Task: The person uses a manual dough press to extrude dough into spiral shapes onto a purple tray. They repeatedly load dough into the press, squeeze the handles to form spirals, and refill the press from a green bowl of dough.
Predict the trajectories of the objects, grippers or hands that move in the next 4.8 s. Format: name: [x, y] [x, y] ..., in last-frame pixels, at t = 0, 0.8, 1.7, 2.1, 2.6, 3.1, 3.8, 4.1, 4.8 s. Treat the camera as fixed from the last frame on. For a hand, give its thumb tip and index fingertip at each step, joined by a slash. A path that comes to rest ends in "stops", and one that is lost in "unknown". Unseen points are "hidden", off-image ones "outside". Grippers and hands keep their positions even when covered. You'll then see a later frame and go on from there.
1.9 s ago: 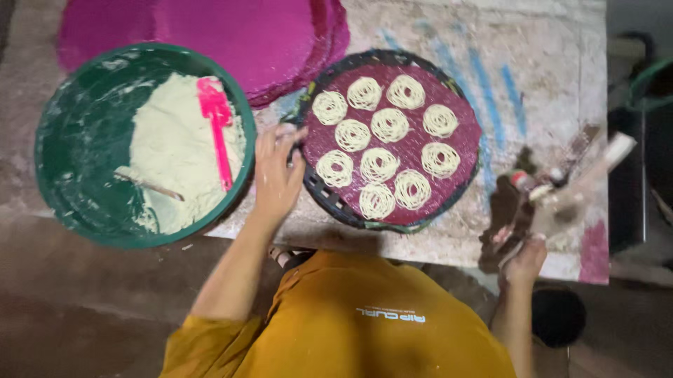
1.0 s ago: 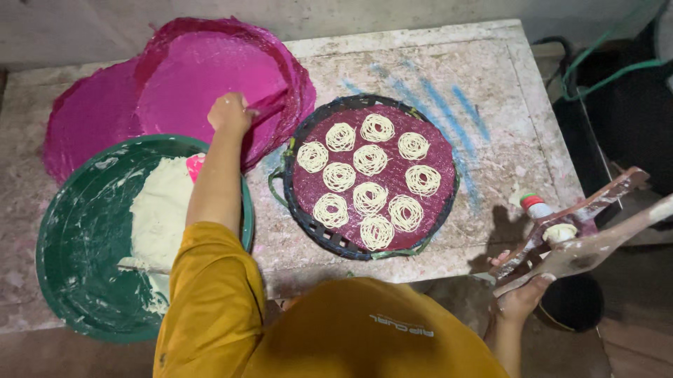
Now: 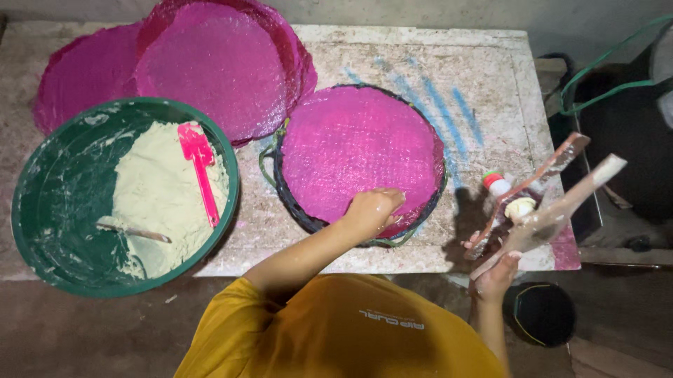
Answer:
wooden dough press: [528, 215] [323, 158] [333, 149] [345, 134] [318, 146] [298, 130] [300, 114] [308, 105] [246, 256]
round purple mesh sheet: [360, 155] [346, 147] stops
left hand: [396, 216]/[398, 205] [239, 121]/[260, 123] [258, 111]/[281, 111] [316, 172]/[317, 156] [209, 106]/[242, 103] [214, 111]/[235, 120] [226, 98]/[264, 92] [269, 123]/[283, 127] [241, 277]/[254, 251]
right hand: [519, 256]/[495, 227] [357, 168]/[372, 197] [364, 159]/[374, 179] [374, 153]/[378, 167] [357, 142]/[362, 175] [326, 128]/[346, 146] [331, 116]/[346, 133] [337, 111]/[352, 128] [270, 215]/[258, 163]

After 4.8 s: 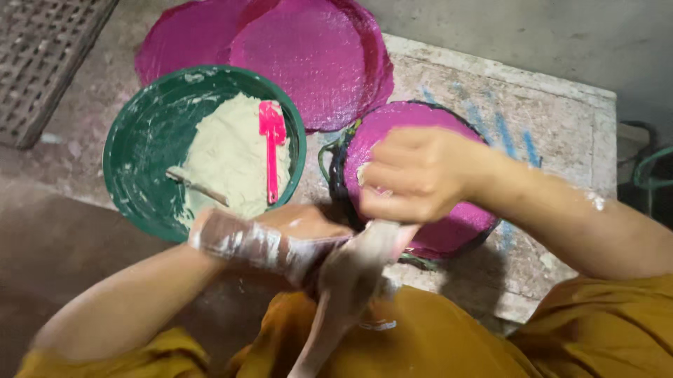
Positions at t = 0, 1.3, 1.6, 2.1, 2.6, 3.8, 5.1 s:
wooden dough press: [336, 268] [172, 171] [170, 183] [146, 186] [116, 168] [109, 177] [147, 172]
wooden-handled dough scraper: [198, 190] [198, 190] [198, 190] [198, 190] [198, 190] [209, 182] [132, 177]
dough spiral: [364, 173] [367, 173] [377, 165] [347, 121] hidden hidden hidden
left hand: [316, 282]/[333, 260] [191, 215]/[203, 198] [191, 223]/[199, 214] [167, 226]/[172, 227] [139, 183]/[129, 175] [134, 182]/[111, 171] [171, 191]/[152, 160]
right hand: [382, 240]/[384, 188] [366, 191]/[371, 180] [386, 165]/[387, 162] [348, 129]/[347, 117] [206, 175]/[212, 168] [243, 181]/[221, 176] [174, 182]/[159, 173]

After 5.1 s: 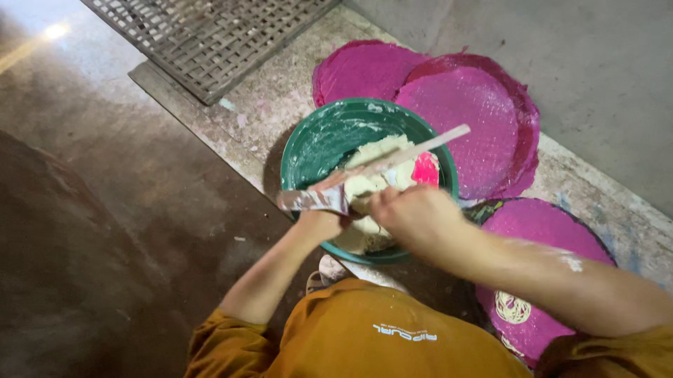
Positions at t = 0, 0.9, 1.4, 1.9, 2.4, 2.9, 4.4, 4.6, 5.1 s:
wooden dough press: [352, 187] [331, 173] [318, 162] [329, 150] [296, 128] [442, 242] [585, 312] [596, 322] [570, 275]
wooden-handled dough scraper: [373, 197] [381, 188] [378, 176] [376, 177] [347, 196] [356, 221] stops
left hand: [360, 210]/[363, 180] [343, 190]/[337, 166] [336, 178]/[321, 150] [344, 173]/[331, 150] [310, 166]/[310, 159] [406, 260]/[411, 236] [526, 243]/[539, 225] [566, 251]/[616, 236] [525, 206]/[544, 196]
right hand: [396, 213]/[384, 199] [444, 207]/[424, 188] [428, 206]/[424, 190] [389, 198]/[382, 176] [372, 213]/[363, 198] [491, 258]/[516, 196] [659, 376]/[573, 341] [643, 360]/[564, 347] [605, 308]/[573, 317]

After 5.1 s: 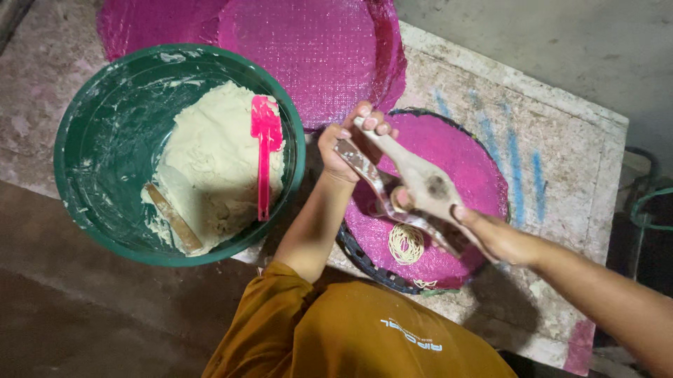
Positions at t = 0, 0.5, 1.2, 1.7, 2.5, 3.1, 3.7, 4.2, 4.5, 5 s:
wooden dough press: [419, 191] [417, 189] [427, 182] [465, 183] [413, 220] [398, 185] [409, 162] [416, 153] [461, 155] [550, 248]
left hand: [344, 133]/[360, 115] [345, 121]/[360, 118] [365, 149]/[385, 173] [352, 204]/[349, 204] [314, 150]/[365, 131] [321, 123]/[335, 129] [333, 102]/[349, 104] [369, 164]/[365, 144] [359, 181]/[358, 177] [337, 156]/[325, 138]
right hand: [460, 211]/[446, 222] [453, 211]/[435, 236] [463, 206]/[444, 219] [504, 219]/[461, 211] [458, 226]/[426, 237] [434, 200]/[433, 225] [445, 182]/[444, 201] [445, 177]/[433, 182] [493, 192]/[456, 189] [567, 299]/[516, 259]

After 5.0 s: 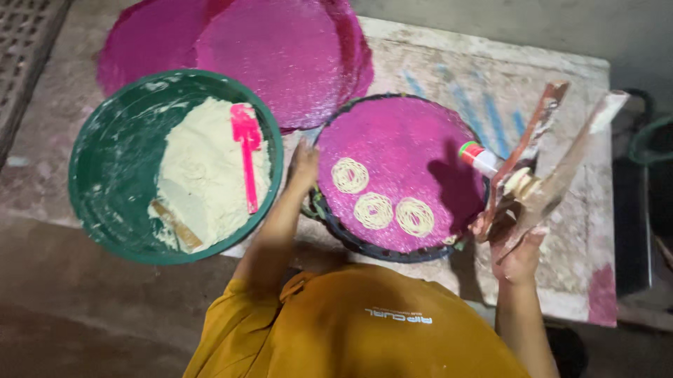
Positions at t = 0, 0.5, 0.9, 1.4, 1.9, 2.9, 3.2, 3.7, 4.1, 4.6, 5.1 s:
wooden dough press: [526, 189] [526, 195] [551, 178] [535, 148] [374, 143] [359, 112] [368, 112] [414, 120] [417, 146] [415, 140] [427, 134]
round purple mesh sheet: [400, 174] [390, 152] [404, 162] stops
black round basket tray: [400, 178] [390, 159] [403, 166] stops
left hand: [317, 146]/[304, 132] [307, 133]/[307, 127] [316, 169]/[317, 160] [328, 173]/[317, 146] [284, 90]/[301, 96] [280, 79]/[294, 80] [320, 104]/[349, 119] [340, 139]/[337, 118] [336, 91]/[359, 108] [337, 85]/[358, 103] [360, 91]/[386, 100]
right hand: [548, 233]/[499, 209] [522, 225]/[516, 195] [562, 204]/[531, 179] [539, 190]/[501, 176] [412, 139]/[420, 179] [393, 119]/[405, 133] [399, 119]/[403, 138] [444, 130]/[436, 160] [452, 157]/[458, 180] [445, 151]/[447, 160] [462, 146]/[465, 164]

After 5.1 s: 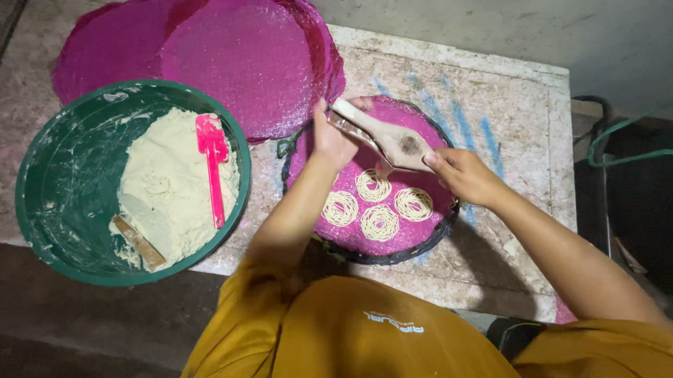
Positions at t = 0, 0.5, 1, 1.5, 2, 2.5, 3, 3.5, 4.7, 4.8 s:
wooden dough press: [395, 145] [421, 128] [313, 232] [151, 339] [82, 212] [50, 186] [37, 192] outside [31, 160] [34, 169]
wooden-handled dough scraper: [142, 237] [142, 237] [142, 237] [142, 237] [137, 226] [133, 216] [129, 183] [147, 222] [25, 174] [0, 151]
left hand: [328, 102]/[353, 111] [365, 150]/[360, 134] [329, 243]/[335, 202] [149, 332]/[179, 300] [50, 251]/[86, 231] [76, 210]/[62, 199] [65, 208]/[39, 193] [15, 197]/outside [62, 175]/[21, 136] [59, 185]/[2, 132]
right hand: [428, 157]/[433, 174] [449, 148]/[447, 168] [356, 259]/[366, 219] [176, 319]/[216, 293] [128, 143]/[96, 134] [147, 243]/[152, 233] [135, 207]/[146, 208] [159, 219]/[164, 214] [102, 184]/[60, 156] [88, 148]/[65, 130]

